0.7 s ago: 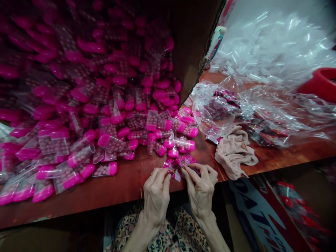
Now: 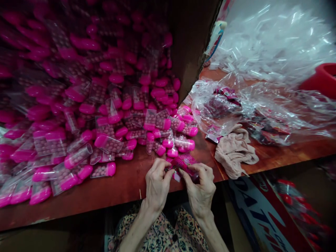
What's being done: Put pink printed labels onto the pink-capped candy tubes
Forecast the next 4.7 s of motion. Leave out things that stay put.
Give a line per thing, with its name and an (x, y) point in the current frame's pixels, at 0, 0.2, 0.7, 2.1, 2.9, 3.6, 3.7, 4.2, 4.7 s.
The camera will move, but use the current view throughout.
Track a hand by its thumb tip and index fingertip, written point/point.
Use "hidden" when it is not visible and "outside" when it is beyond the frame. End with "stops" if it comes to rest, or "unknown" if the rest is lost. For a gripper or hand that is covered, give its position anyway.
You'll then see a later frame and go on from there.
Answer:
pink printed label sleeve: (177, 168) (177, 168) (182, 168) (186, 180) (177, 182) (172, 182) (170, 183) (173, 179) (157, 177)
left hand: (172, 168)/(173, 169) (171, 169)/(173, 167) (171, 169)/(175, 169) (188, 173)/(187, 174) (176, 173)/(174, 178) (171, 175)/(171, 180) (170, 174)/(168, 182) (170, 175)/(171, 173) (151, 169)/(150, 170)
right hand: (183, 168)/(187, 168) (183, 168)/(187, 168) (193, 170)/(195, 174) (185, 181)/(183, 174) (184, 184)/(179, 194) (175, 183)/(171, 189) (174, 184)/(170, 194) (196, 178)/(192, 166) (220, 151)/(223, 149)

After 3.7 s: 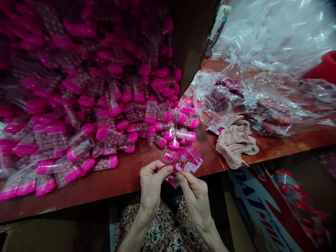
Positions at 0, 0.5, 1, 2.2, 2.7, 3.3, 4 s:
pink printed label sleeve: (172, 173) (175, 169) (159, 167) (155, 166) (156, 165) (160, 167) (167, 163)
pink-capped candy tube: (185, 136) (185, 136) (185, 136) (174, 182) (177, 182) (174, 187) (177, 189)
left hand: (172, 165)/(170, 172) (173, 165)/(173, 163) (153, 160)/(152, 161) (152, 161)/(150, 162) (152, 159)/(151, 160) (159, 162)/(159, 163) (176, 175)/(170, 160)
right hand: (177, 174)/(173, 183) (198, 167)/(195, 157) (222, 141)/(224, 140) (176, 175)/(175, 164) (178, 178)/(181, 170) (172, 181)/(175, 174) (177, 184)/(181, 167)

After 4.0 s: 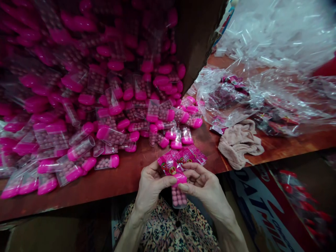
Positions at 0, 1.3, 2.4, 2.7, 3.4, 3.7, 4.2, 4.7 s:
pink printed label sleeve: (169, 164) (157, 163) (160, 164) (163, 161) (165, 163) (162, 164) (154, 162) (165, 169)
pink-capped candy tube: (179, 190) (169, 182) (168, 180) (169, 180) (168, 185) (167, 181) (161, 181) (169, 180)
left hand: (178, 177)/(173, 161) (169, 173)/(165, 167) (174, 177)/(175, 170) (174, 173)/(176, 177) (169, 175)/(177, 173) (167, 173)/(176, 174) (160, 168)/(169, 170) (172, 178)/(181, 182)
right hand: (180, 186)/(183, 168) (169, 186)/(166, 185) (169, 188)/(165, 184) (169, 186)/(167, 185) (169, 186)/(167, 184) (166, 189)/(165, 181) (161, 193)/(159, 181) (164, 192)/(170, 192)

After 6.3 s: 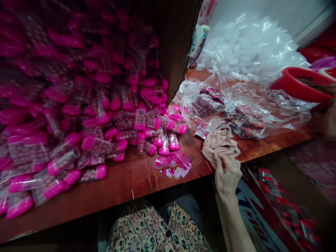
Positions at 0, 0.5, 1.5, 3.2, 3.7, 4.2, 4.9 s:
pink printed label sleeve: hidden hidden hidden (186, 157) (194, 160) (191, 156) (136, 148)
right hand: (217, 155)/(214, 156) (215, 156)/(212, 158) (189, 160)/(185, 156) (314, 172)/(302, 169) outside (287, 181)/(273, 170) (138, 141)/(140, 145)

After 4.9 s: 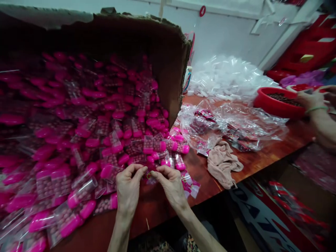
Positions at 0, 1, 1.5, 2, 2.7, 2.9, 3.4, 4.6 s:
pink printed label sleeve: (149, 173) (145, 169) (136, 178) (128, 178) (133, 174) (133, 172) (139, 173) (142, 169)
pink-capped candy tube: (159, 143) (159, 143) (154, 141) (156, 140) (159, 180) (159, 179) (163, 179) (157, 184)
left hand: (146, 162)/(145, 166) (146, 167)/(144, 164) (131, 174)/(128, 174) (122, 172)/(121, 173) (130, 172)/(131, 175) (136, 173)/(134, 175) (152, 175)/(147, 173) (146, 176)/(144, 177)
right hand: (150, 166)/(151, 169) (153, 167)/(151, 168) (150, 147)/(154, 144) (148, 141)/(152, 137) (155, 177)/(159, 176) (154, 176)/(159, 175) (159, 176)/(162, 177) (152, 191)/(154, 185)

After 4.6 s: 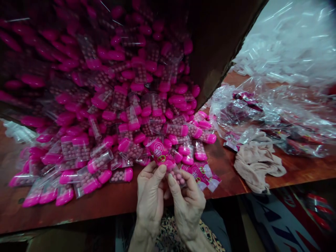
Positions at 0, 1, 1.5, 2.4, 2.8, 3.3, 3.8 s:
pink printed label sleeve: (160, 154) (162, 153) (171, 158) (165, 163) (164, 166) hidden hidden
pink-capped candy tube: (174, 172) (170, 167) (176, 167) (170, 168) (167, 169) hidden hidden
left hand: (165, 163)/(161, 163) (168, 163)/(171, 167) (176, 170)/(179, 176) (161, 164)/(173, 172) (166, 166)/(171, 176) unknown
right hand: (169, 178)/(171, 173) (169, 180)/(168, 169) (170, 180)/(175, 189) (170, 178)/(170, 185) (167, 180)/(168, 189) (199, 177)/(198, 174) (201, 174)/(196, 169)

